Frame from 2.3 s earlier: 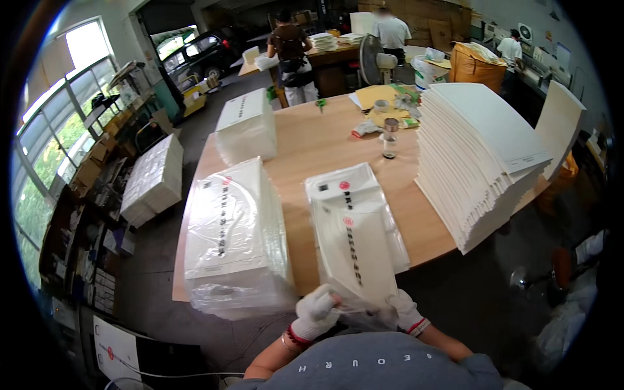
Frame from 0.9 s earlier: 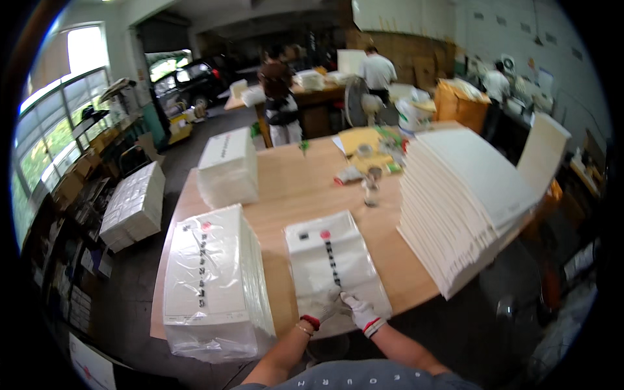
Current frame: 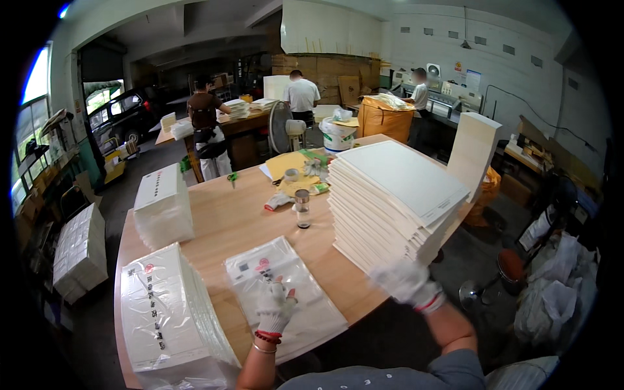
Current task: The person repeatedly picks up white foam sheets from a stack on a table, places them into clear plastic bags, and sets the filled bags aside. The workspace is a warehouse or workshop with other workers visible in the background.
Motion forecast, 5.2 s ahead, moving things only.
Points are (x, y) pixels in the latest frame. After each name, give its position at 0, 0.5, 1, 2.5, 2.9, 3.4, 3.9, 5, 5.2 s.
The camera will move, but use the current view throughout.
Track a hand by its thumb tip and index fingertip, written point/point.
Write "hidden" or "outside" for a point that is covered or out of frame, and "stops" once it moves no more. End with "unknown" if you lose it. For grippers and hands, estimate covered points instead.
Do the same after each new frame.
clear printed plastic bag: (281, 292) (286, 303) (286, 303) (286, 300) (303, 339) (289, 329) (155, 307) stops
bundle of white sheets: (402, 177) (411, 173) (398, 273) (301, 325) (304, 340) (289, 328) (155, 307) stops
clear printed plastic bag: hidden hidden hidden hidden (270, 278) (270, 278) (270, 278) (273, 290) (283, 293)
left hand: (292, 294)/(280, 280) (364, 299)/(365, 285) (367, 331)/(366, 301) (270, 339)/(266, 337) outside (281, 378)/(281, 378) (143, 384)/(144, 380) (267, 291)/(270, 293) (286, 284)/(285, 275)
right hand: (371, 288)/(367, 277) (436, 203)/(433, 199) (448, 281)/(433, 281) (334, 318)/(336, 299) (356, 365)/(353, 350) (330, 350)/(321, 348) (224, 373)/(217, 369) (313, 312)/(314, 304) (289, 306)/(288, 298)

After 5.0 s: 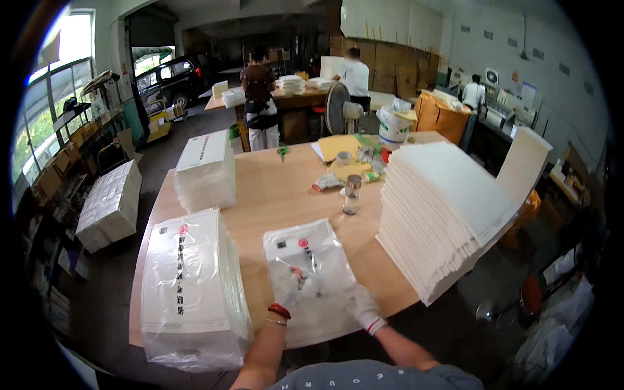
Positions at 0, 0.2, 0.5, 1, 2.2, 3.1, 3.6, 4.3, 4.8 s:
clear printed plastic bag: (310, 273) (319, 277) (317, 275) (332, 284) (316, 283) (319, 273) (329, 322) (201, 272) (180, 271)
bundle of white sheets: (460, 185) (460, 185) (460, 185) (467, 180) (418, 299) (331, 319) (330, 324) (201, 269) (180, 271)
left hand: (300, 272)/(304, 274) (324, 268)/(324, 259) (331, 282)/(324, 267) (362, 302)/(363, 286) (339, 285)/(337, 272) (294, 310)/(290, 303) (299, 379)/(299, 377) (174, 350)/(172, 346) (274, 363)/(273, 359)
right hand: (342, 301)/(345, 293) (319, 291)/(320, 282) (350, 313)/(345, 305) (490, 222)/(492, 210) (405, 338)/(411, 327) (364, 303)/(370, 284) (372, 361)/(373, 346) (270, 334)/(259, 328) (313, 358)/(308, 357)

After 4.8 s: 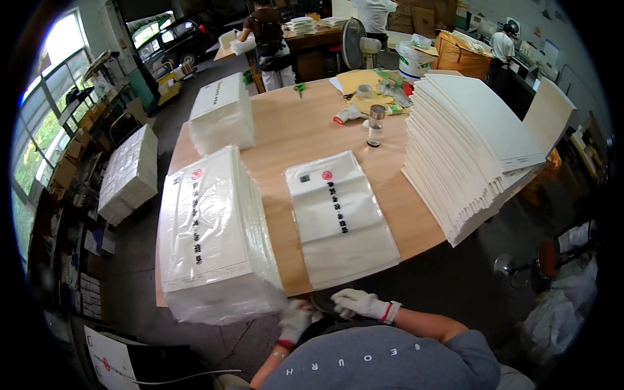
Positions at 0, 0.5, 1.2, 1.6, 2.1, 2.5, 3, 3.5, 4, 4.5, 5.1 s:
clear printed plastic bag: (340, 217) (347, 212) (341, 207) (362, 211) (351, 228) (351, 228) (341, 218) (358, 200) (353, 236) (361, 255) (232, 214)
bundle of white sheets: (489, 117) (489, 117) (489, 117) (493, 122) (485, 179) (474, 208) (418, 243) (361, 246) (355, 265) (359, 250) (232, 207)
left hand: (300, 307)/(298, 303) (350, 247)/(348, 248) (355, 203)/(351, 191) (365, 221)/(357, 200) (453, 222)/(461, 215) (429, 293)/(425, 245) (364, 212)/(363, 200) (366, 243)/(365, 231) (319, 278)/(314, 274) (315, 322)/(315, 318) (193, 313)/(201, 313)
right hand: (339, 299)/(334, 299) (364, 262)/(360, 264) (347, 234)/(346, 225) (505, 164)/(512, 147) (491, 239)/(488, 227) (483, 252)/(473, 237) (423, 290)/(427, 285) (390, 225)/(400, 214) (394, 270)/(400, 244) (408, 309)/(412, 294) (304, 262)/(293, 259)

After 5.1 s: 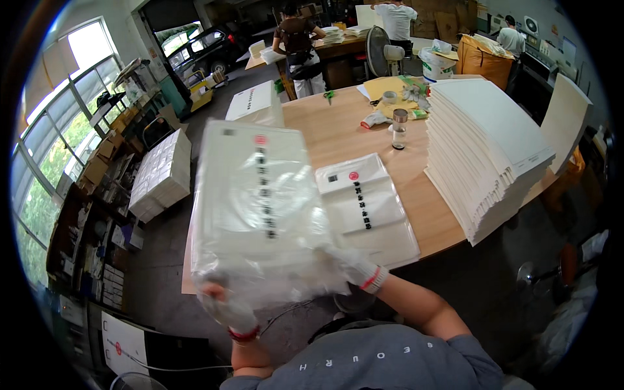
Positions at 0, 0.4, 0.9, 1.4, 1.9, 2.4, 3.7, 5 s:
clear printed plastic bag: (261, 200) (234, 207) stops
bundle of white sheets: (261, 195) (234, 208) stops
clear printed plastic bag: (365, 210) (365, 210) (364, 206) (365, 200) (361, 204) (371, 202) (363, 214) (368, 224)
bundle of white sheets: (497, 121) (497, 121) (497, 121) (497, 121) (497, 121) (497, 121) (480, 213) (374, 259)
left hand: (217, 288)/(225, 289) (227, 298)/(230, 294) (374, 248)/(370, 248) (343, 204)/(350, 208) (364, 199)/(366, 199) (383, 206)/(376, 186) (407, 252)/(406, 228) (337, 270)/(332, 269)
right hand: (325, 249)/(316, 247) (312, 288)/(306, 281) (400, 285)/(397, 283) (389, 237)/(393, 237) (373, 232)/(378, 220) (477, 203)/(484, 189) (452, 259)/(462, 247) (410, 265)/(412, 241)

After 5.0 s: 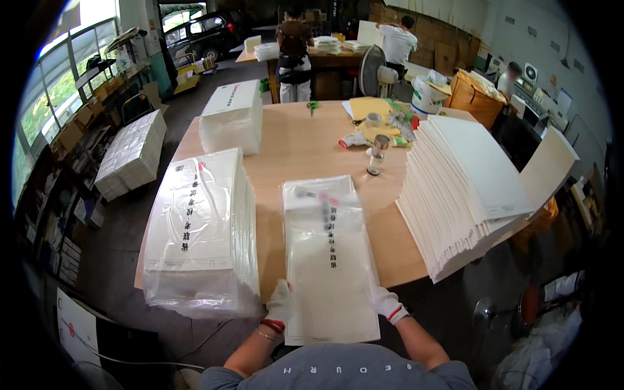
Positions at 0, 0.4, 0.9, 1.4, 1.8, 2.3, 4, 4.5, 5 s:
clear printed plastic bag: (330, 249) (334, 280) (287, 251) (197, 211) stops
bundle of white sheets: (331, 285) (334, 278) (287, 248) (197, 211) stops
clear printed plastic bag: hidden (342, 247) (342, 247) (342, 247) (327, 230) (325, 226) (327, 241) (321, 235) (335, 232)
bundle of white sheets: (483, 166) (483, 166) (483, 166) (483, 166) (483, 166) (483, 166) (444, 235) (373, 268) (339, 276)
left hand: (293, 290)/(288, 288) (291, 337)/(290, 337) (245, 325)/(251, 319) (187, 305)/(186, 299) (332, 278)/(330, 273) (315, 234)/(317, 236) (389, 295)/(396, 250) (344, 232)/(337, 220) (343, 271)/(349, 259)
right hand: (368, 294)/(373, 271) (371, 340)/(372, 327) (328, 295)/(319, 288) (259, 307)/(254, 299) (357, 318)/(355, 315) (348, 265)/(354, 260) (473, 275)/(461, 268) (391, 312)/(390, 300) (369, 253)/(379, 243)

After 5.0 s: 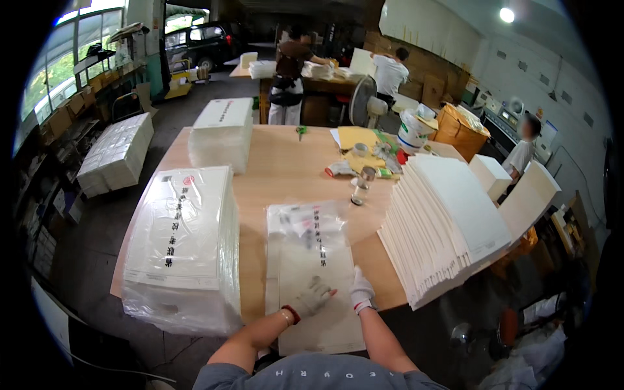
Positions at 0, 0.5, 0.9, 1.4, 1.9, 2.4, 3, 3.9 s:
clear printed plastic bag: (317, 258) (313, 284) (315, 303) (213, 234) (176, 226) stops
bundle of white sheets: (318, 300) (314, 308) (314, 299) (213, 230) (176, 226) stops
clear printed plastic bag: hidden (312, 227) (312, 227) (312, 227) (312, 227) (319, 257) (319, 256) (327, 261)
bundle of white sheets: (466, 203) (466, 203) (466, 203) (466, 203) (466, 203) (466, 203) (466, 203) (449, 261)
left hand: (323, 296)/(330, 285) (280, 330)/(273, 327) (271, 353)/(273, 349) (155, 321)/(162, 317) (253, 337)/(254, 335) (315, 294)/(311, 295) (326, 252)/(324, 240) (417, 280)/(423, 277)
right hand: (349, 279)/(359, 270) (350, 332)/(354, 311) (360, 367)/(355, 357) (270, 296)/(260, 290) (293, 334)/(288, 331) (323, 305)/(318, 305) (312, 283)/(311, 274) (428, 328)/(428, 308)

